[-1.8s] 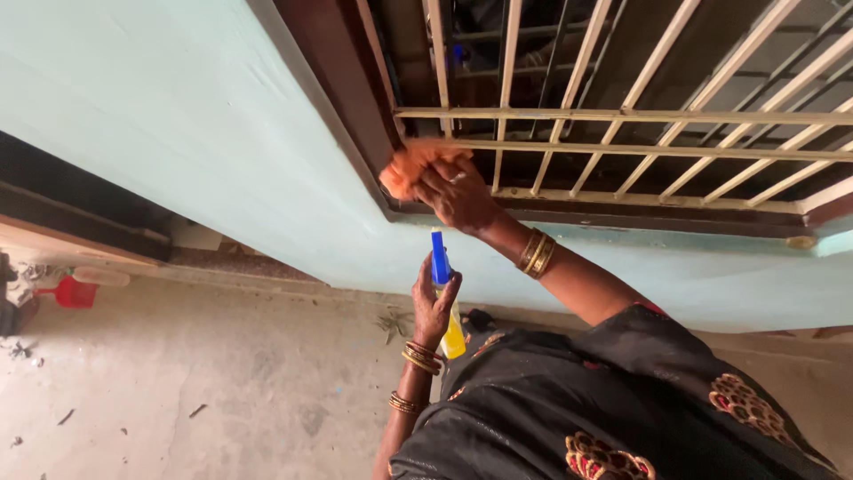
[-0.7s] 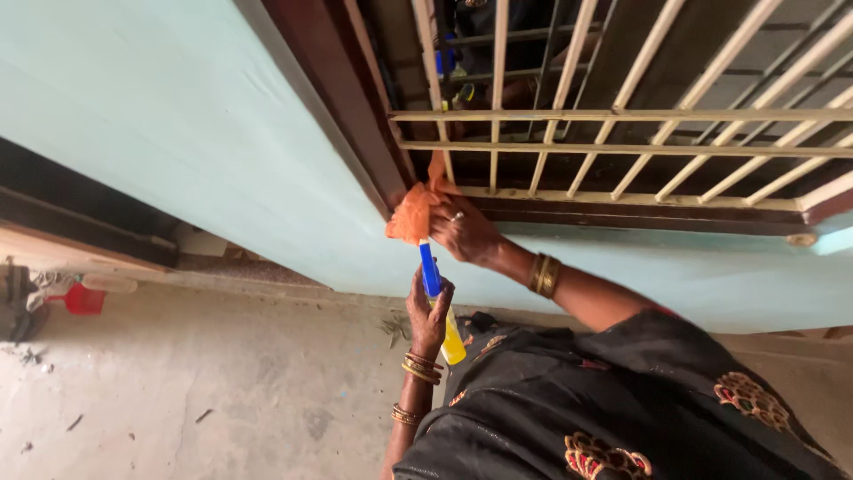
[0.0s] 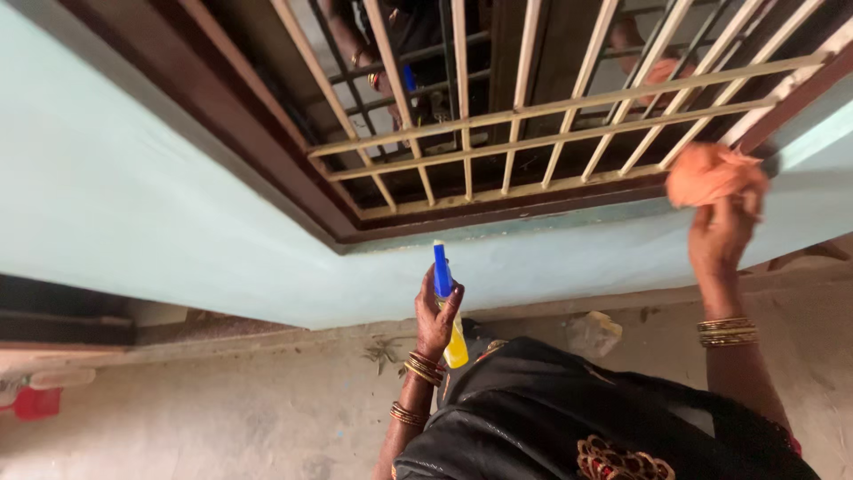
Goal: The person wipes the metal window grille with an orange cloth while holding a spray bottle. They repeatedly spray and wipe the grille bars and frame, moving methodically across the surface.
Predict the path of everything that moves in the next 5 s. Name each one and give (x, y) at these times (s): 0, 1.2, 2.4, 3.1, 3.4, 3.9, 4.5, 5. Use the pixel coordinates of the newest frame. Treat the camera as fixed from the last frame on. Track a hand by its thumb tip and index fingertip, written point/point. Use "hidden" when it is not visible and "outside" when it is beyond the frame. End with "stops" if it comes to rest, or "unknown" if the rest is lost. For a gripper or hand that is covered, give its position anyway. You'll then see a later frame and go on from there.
orange cloth: (714, 175) (756, 180) (719, 191) (800, 89) (711, 169) (689, 124) (635, 123) (612, 128)
yellow spray bottle with blue nozzle: (449, 305) (472, 293) (482, 286) (473, 294) (475, 293) (476, 294) (473, 296) (462, 306)
left hand: (462, 288)/(441, 260) (487, 279)/(472, 251) (497, 273)/(482, 241) (488, 281)/(472, 254) (490, 279)/(476, 250) (490, 280)/(473, 251) (489, 281)/(470, 250) (476, 291)/(454, 261)
right hand: (710, 200)/(714, 173) (717, 194)/(743, 175) (662, 203)/(701, 175) (722, 125)/(738, 104) (660, 184)/(664, 175) (667, 77)/(695, 58) (602, 121)/(617, 103) (546, 109)/(549, 99)

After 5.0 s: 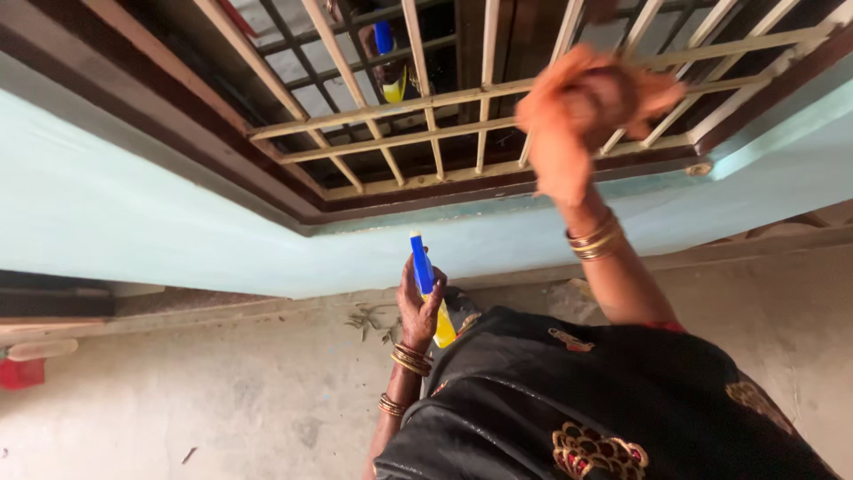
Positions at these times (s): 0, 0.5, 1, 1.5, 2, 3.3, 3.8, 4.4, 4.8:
orange cloth: (573, 109) (548, 124) (507, 137) (471, 141) (370, 118) (350, 211) (511, 187) (513, 182) (491, 195)
yellow spray bottle with blue nozzle: (431, 295) (426, 296) (417, 304) (408, 305) (401, 307) (386, 322) (396, 312) (412, 293) (421, 289)
left hand: (444, 279)/(421, 248) (438, 280)/(417, 251) (430, 288)/(406, 259) (420, 288)/(397, 260) (412, 291)/(387, 263) (394, 304)/(368, 281) (407, 294)/(384, 269) (426, 280)/(403, 251) (435, 276)/(414, 246)
right hand: (504, 90)/(507, 79) (536, 122)/(513, 122) (489, 118)/(486, 105) (452, 168)/(461, 168) (368, 136)/(359, 130) (365, 230)/(351, 222) (526, 188)/(518, 194) (518, 194)/(514, 181) (507, 185)/(504, 178)

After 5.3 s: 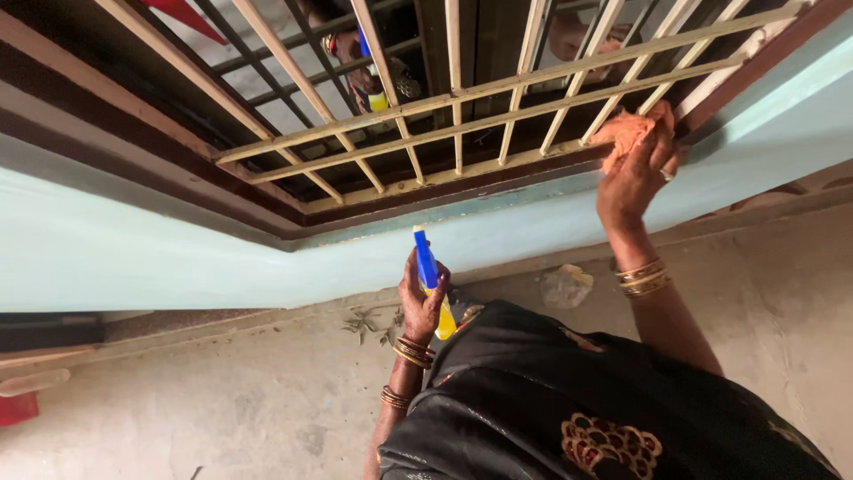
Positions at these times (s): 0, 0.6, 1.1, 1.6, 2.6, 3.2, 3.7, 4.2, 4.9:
orange cloth: (632, 133) (434, 193) (557, 180) (318, 219) (380, 225) (319, 244) (544, 185) (638, 155) (530, 159)
yellow spray bottle with blue nozzle: (432, 285) (425, 290) (414, 311) (382, 336) (393, 325) (372, 337) (406, 311) (442, 292) (431, 292)
left hand: (447, 275)/(425, 243) (439, 275)/(413, 245) (428, 294)/(401, 266) (389, 317)/(360, 295) (402, 308)/(374, 285) (380, 317)/(354, 303) (417, 295)/(390, 271) (457, 281)/(433, 249) (444, 279)/(421, 252)
right hand: (620, 148)/(658, 118) (448, 196)/(437, 187) (569, 168)/(552, 160) (333, 244)/(319, 224) (404, 232)/(390, 221) (331, 257)/(301, 243) (543, 193)/(530, 185) (644, 165)/(673, 135) (532, 157)/(537, 137)

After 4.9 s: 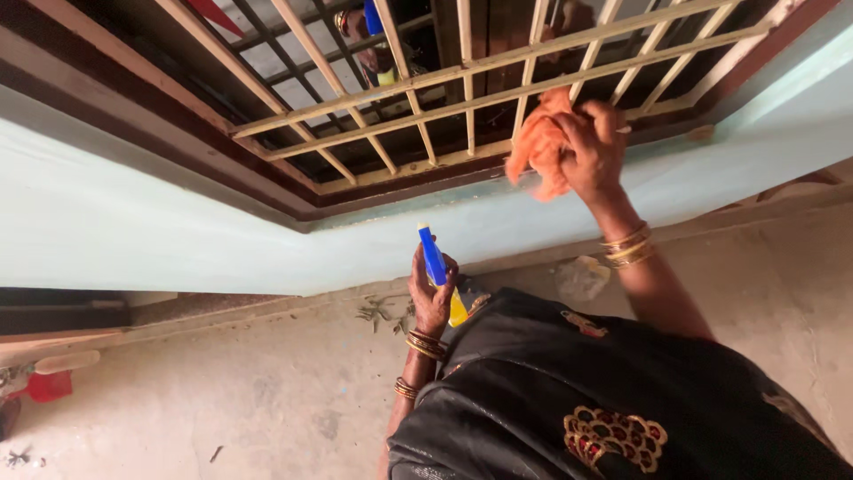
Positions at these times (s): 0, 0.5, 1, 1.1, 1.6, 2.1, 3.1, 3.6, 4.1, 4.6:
orange cloth: (544, 144) (511, 157) (548, 159) (623, 143) (431, 185) (363, 204) (607, 141) (517, 162) (667, 105) (430, 181)
yellow spray bottle with blue nozzle: (441, 280) (435, 278) (445, 273) (443, 276) (419, 295) (412, 303) (433, 292) (436, 293) stops
left hand: (454, 267)/(432, 239) (448, 263)/(423, 234) (461, 257)/(434, 226) (460, 260)/(434, 229) (432, 279)/(404, 253) (423, 285)/(393, 261) (447, 280)/(423, 250) (450, 280)/(422, 250) (453, 280)/(429, 248) (455, 288)/(428, 249)
right hand: (546, 142)/(551, 121) (505, 177)/(511, 160) (566, 147)/(556, 153) (628, 133)/(624, 136) (445, 191)/(442, 178) (377, 211)/(364, 197) (609, 143)/(602, 127) (533, 150)/(535, 136) (654, 95)/(669, 72) (425, 195)/(430, 181)

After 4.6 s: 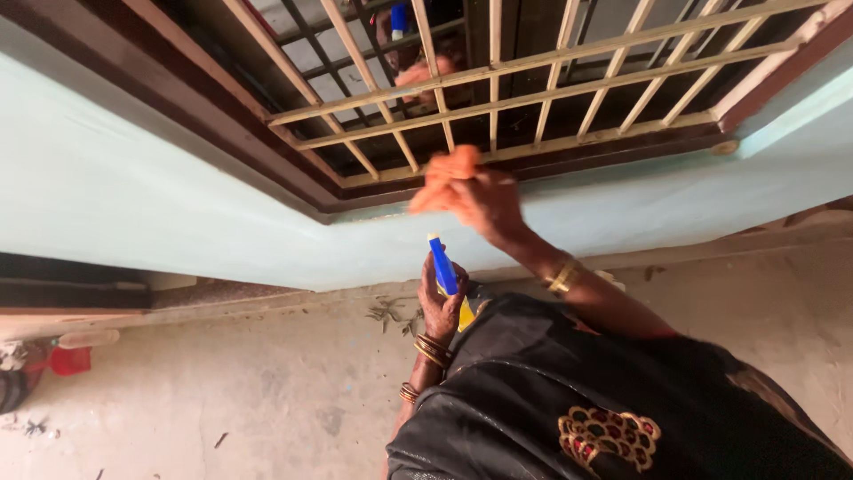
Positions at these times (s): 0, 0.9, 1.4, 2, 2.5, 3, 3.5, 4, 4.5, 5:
orange cloth: (446, 181) (402, 182) (458, 182) (339, 200) (520, 169) (628, 136) (468, 178) (685, 116) (584, 156) (685, 119)
yellow spray bottle with blue nozzle: (450, 289) (433, 307) (424, 311) (406, 316) (429, 295) (449, 294) (456, 295) (465, 288) (469, 279) (468, 271)
left hand: (465, 287)/(441, 248) (447, 294)/(419, 267) (435, 299)/(410, 272) (417, 300)/(383, 279) (441, 284)/(413, 254) (464, 284)/(437, 252) (470, 292)/(445, 255) (476, 289)/(452, 246) (481, 276)/(458, 237) (484, 267)/(461, 232)
right hand: (441, 194)/(446, 182) (405, 199)/(392, 184) (464, 182)/(468, 184) (349, 217)/(334, 194) (531, 157)/(531, 157) (607, 151)/(630, 130) (479, 181)/(481, 177) (684, 125)/(714, 98) (583, 151)/(587, 135) (707, 117)/(702, 103)

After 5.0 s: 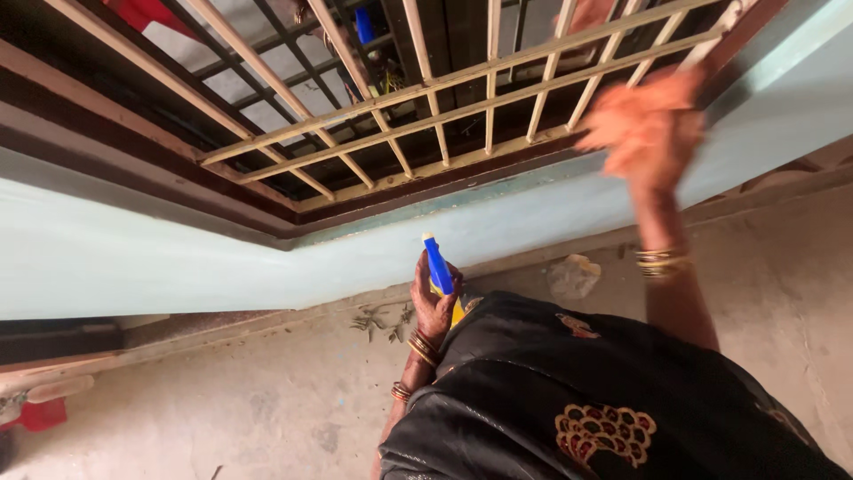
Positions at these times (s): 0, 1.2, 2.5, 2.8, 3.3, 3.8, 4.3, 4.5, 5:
orange cloth: (637, 117) (745, 23) (579, 132) (489, 173) (506, 139) (469, 155) (458, 169) (441, 203) (417, 184)
yellow spray bottle with blue nozzle: (444, 287) (444, 283) (425, 301) (429, 299) (424, 312) (422, 308) (417, 309) (419, 307) (409, 312)
left hand: (459, 281)/(432, 246) (458, 274)/(431, 244) (437, 297)/(405, 263) (436, 298)/(411, 259) (436, 312)/(405, 275) (433, 306)/(401, 269) (428, 297)/(395, 271) (430, 298)/(397, 272) (421, 308)/(390, 275)
right hand: (658, 113)/(652, 100) (760, 42)/(812, 4) (573, 141)/(586, 128) (500, 171)/(485, 177) (509, 139)/(523, 114) (464, 170)/(472, 144) (461, 177)/(463, 143) (441, 214)/(444, 179) (435, 185)/(438, 158)

